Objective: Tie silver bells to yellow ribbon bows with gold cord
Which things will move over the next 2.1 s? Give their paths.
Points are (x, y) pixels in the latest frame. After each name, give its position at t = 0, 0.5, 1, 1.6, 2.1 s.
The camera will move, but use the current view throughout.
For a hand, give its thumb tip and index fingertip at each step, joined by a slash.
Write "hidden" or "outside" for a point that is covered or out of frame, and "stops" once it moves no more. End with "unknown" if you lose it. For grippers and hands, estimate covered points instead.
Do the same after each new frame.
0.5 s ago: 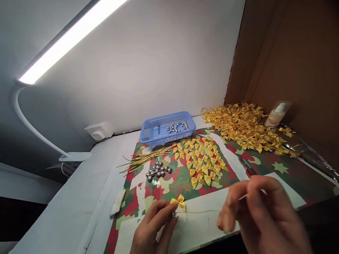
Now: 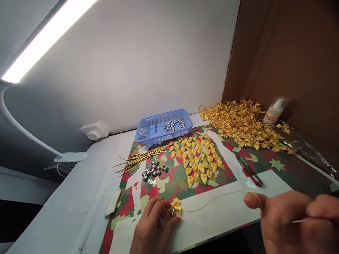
thin gold cord: (217, 198) (198, 212) (181, 206) (201, 196) (202, 196)
left hand: (174, 213)/(172, 213) (169, 205)/(174, 207) (170, 210)/(173, 209) (170, 208)/(168, 201) (171, 208)/(168, 205)

